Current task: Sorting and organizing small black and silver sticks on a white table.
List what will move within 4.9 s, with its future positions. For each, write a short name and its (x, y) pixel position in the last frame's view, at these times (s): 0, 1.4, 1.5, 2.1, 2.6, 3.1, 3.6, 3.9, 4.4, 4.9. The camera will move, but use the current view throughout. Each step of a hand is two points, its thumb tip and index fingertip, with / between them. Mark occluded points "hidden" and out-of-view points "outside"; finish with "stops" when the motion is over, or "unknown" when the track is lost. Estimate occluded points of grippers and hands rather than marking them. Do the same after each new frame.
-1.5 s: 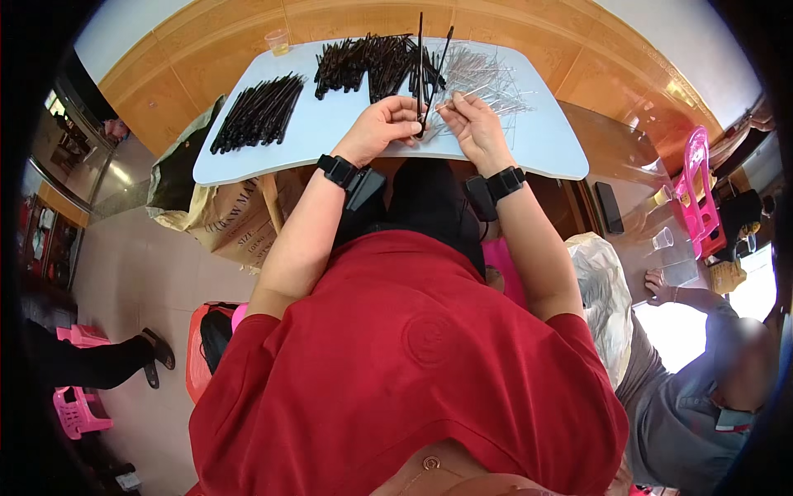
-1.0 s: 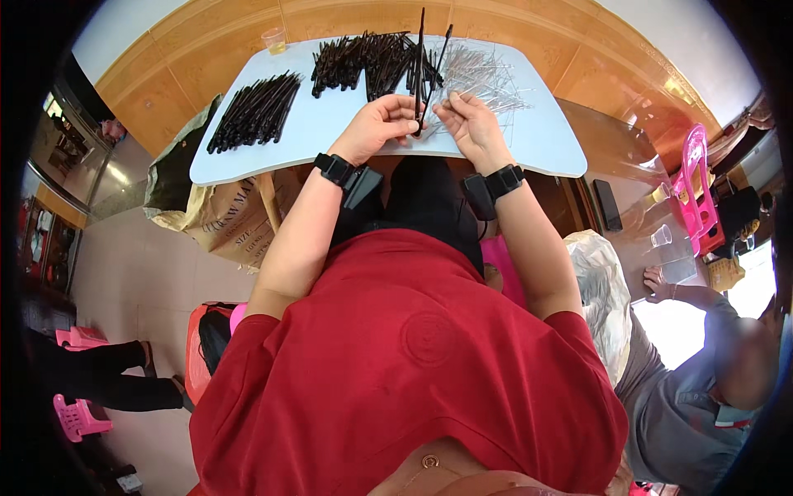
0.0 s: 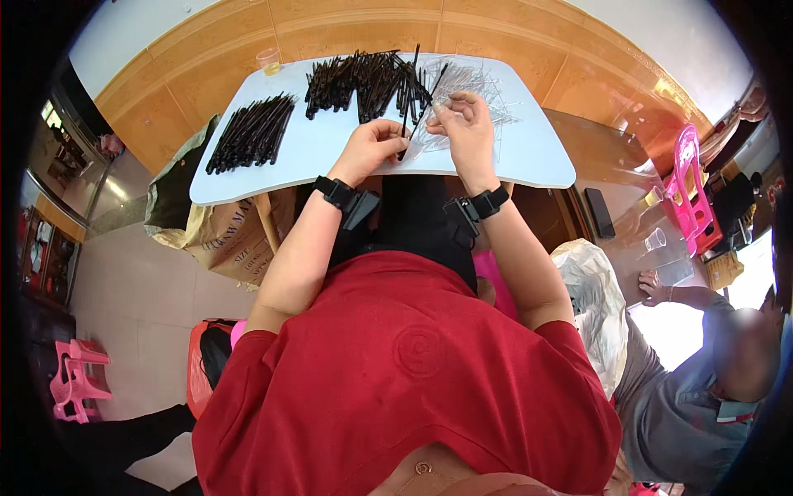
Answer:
black hinged stick: (409, 102) (405, 103) (410, 104) (372, 80) (236, 125) hidden hidden hidden hidden hidden
black hinged stick: hidden hidden hidden hidden hidden hidden (350, 100) (351, 100) (434, 111) (400, 95)
left hand: (407, 144)/(409, 139) (408, 142)/(407, 139) (409, 142)/(407, 140) (359, 128)/(359, 118) (233, 131)/(229, 125) (372, 100)/(364, 98) (341, 121)/(340, 118) (342, 125)/(341, 124) (408, 158)/(411, 154) (410, 130)/(415, 126)
right hand: (439, 107)/(451, 95) (433, 115)/(432, 118) (433, 116)/(435, 120) (439, 113)/(439, 102) (438, 118)/(436, 108) (437, 124)/(436, 118) (433, 127)/(431, 122) (432, 128)/(431, 122) (422, 122)/(419, 125) (461, 129)/(465, 125)

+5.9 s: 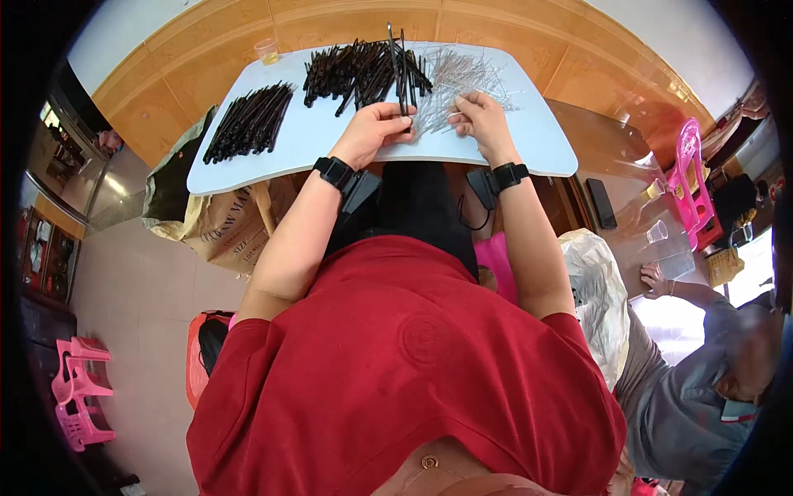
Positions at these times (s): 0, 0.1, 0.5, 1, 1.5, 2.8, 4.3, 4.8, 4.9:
black hinged stick: (400, 77) (399, 79) (395, 76) (392, 76) (394, 75) (407, 79) (410, 84) (418, 84) (417, 84)
thin silver wire: (456, 108) (459, 108) (460, 100) (437, 107) (456, 93) (446, 97) (428, 100) hidden hidden
right hand: (457, 103)/(457, 103) (461, 100)/(460, 100) (465, 93)/(463, 97) (438, 104)/(438, 104) (455, 93)/(453, 92) (440, 99)/(436, 99) (427, 97)/(428, 92) stops

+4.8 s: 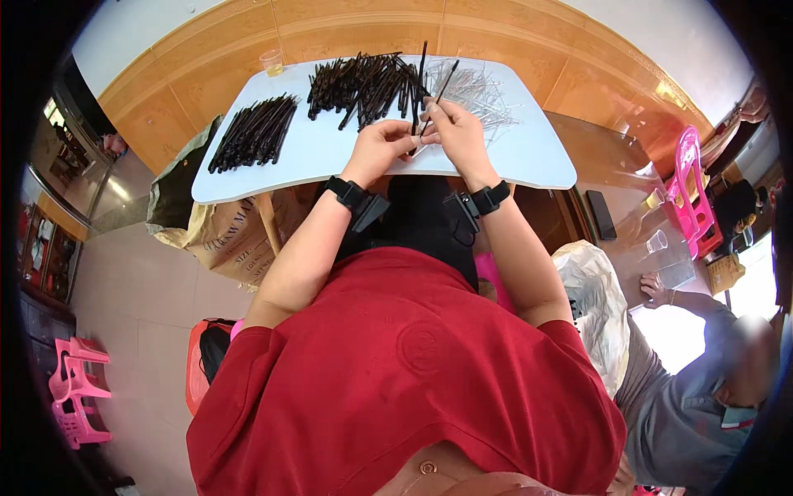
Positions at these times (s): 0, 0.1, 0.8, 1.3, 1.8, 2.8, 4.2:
black hinged stick: (419, 97) (419, 97) (421, 97) (425, 99) (418, 94) (417, 95) (240, 106)
left hand: (415, 137)/(416, 131) (415, 138)/(415, 131) (413, 134)/(412, 132) (417, 139)/(413, 132) (409, 128)/(408, 129) (407, 129)/(405, 134) (243, 125)/(240, 119)

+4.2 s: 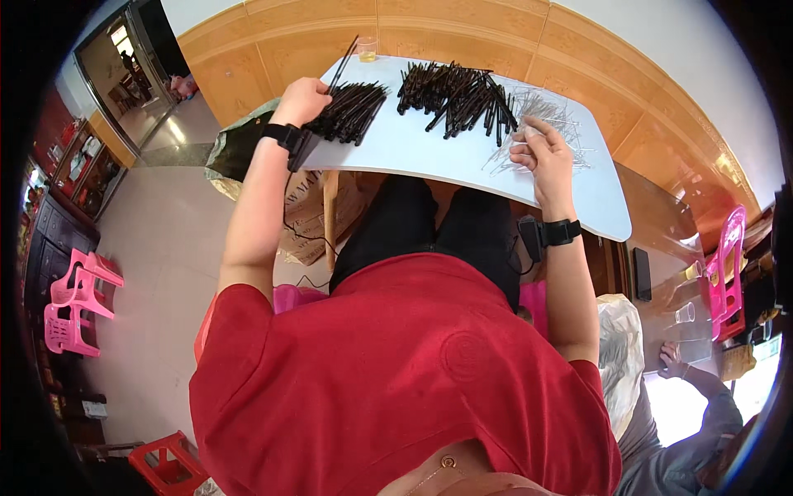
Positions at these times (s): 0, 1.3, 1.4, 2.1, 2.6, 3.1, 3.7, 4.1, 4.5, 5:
black hinged stick: hidden (484, 127) (500, 127) (509, 123) (468, 98) (471, 99) (474, 101) (468, 96) (471, 99) (490, 108)
thin silver wire: hidden hidden hidden hidden hidden hidden hidden (524, 136) (547, 133) (544, 144)
left hand: (332, 101)/(329, 94) (445, 127)/(447, 128) (457, 145)/(461, 143) (488, 174)/(488, 171) (471, 137)/(474, 135) (472, 143)/(475, 141) (473, 140)/(477, 139) (471, 138)/(475, 137) (471, 140)/(476, 138) (486, 146)/(491, 142)
right hand: (529, 131)/(524, 121) (520, 134)/(511, 135) (501, 138)/(495, 141) (497, 142)/(499, 151) (495, 191)/(503, 175) (512, 179)/(517, 168) (513, 160)/(517, 160) (519, 143)/(522, 139) (547, 131)/(546, 123) (549, 134)/(545, 131)

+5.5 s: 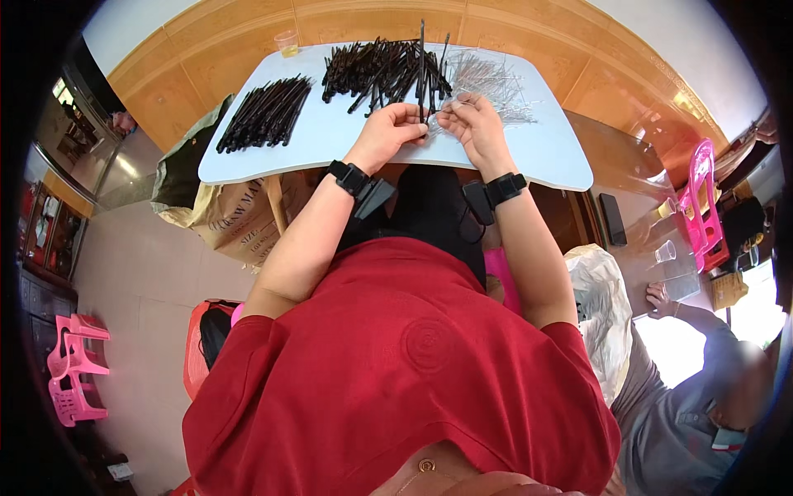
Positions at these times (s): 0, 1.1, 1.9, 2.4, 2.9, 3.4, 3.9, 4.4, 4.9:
black hinged stick: (423, 77) (413, 77) (412, 84) (407, 79) (407, 82) (415, 85) (415, 86) (432, 89) (240, 101)
left hand: (423, 126)/(428, 115) (420, 122)/(429, 108) (421, 121)/(423, 119) (419, 119)/(421, 119) (419, 117)/(419, 120) (424, 123)/(422, 122) (426, 126)/(421, 126) (420, 129)/(422, 125) (242, 112)/(239, 112)
right hand: (461, 101)/(459, 98) (452, 105)/(448, 103) (452, 96)/(448, 93) (446, 96)/(441, 93) (451, 96)/(447, 91) (458, 101)/(459, 103) (462, 98)/(464, 99) (458, 94)/(456, 85) (467, 94)/(467, 83)

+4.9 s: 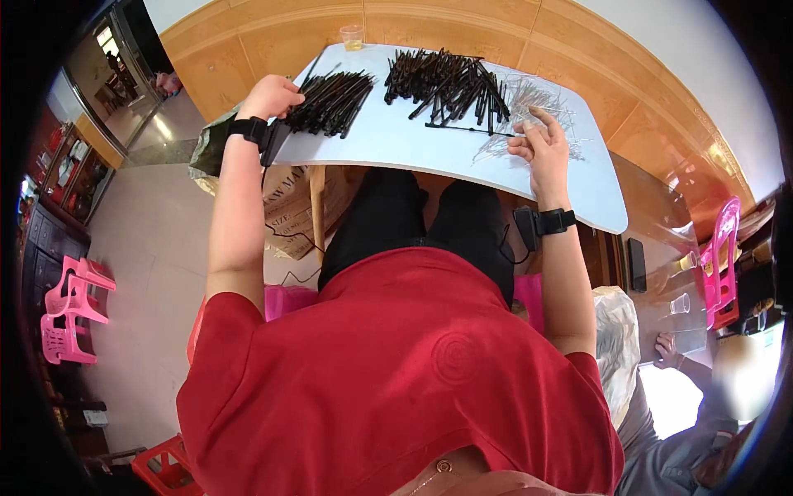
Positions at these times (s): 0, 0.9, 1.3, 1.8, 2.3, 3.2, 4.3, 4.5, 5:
black hinged stick: (471, 129) (509, 136) (527, 140) (551, 147) (546, 145) (475, 97) (483, 96) stops
left hand: (302, 95)/(297, 95) (450, 131)/(451, 125) (457, 113)/(453, 108) (498, 134)/(498, 130) (476, 144)/(471, 152) (472, 125)/(476, 122) (478, 143)/(481, 138) stops
right hand: (527, 122)/(528, 110) (516, 146)/(516, 138) (516, 149)/(517, 143) (533, 135)/(521, 138) (543, 132)/(529, 135) (564, 164)/(561, 157) (582, 142)/(576, 139) (575, 145)/(571, 140) (589, 143)/(583, 139)

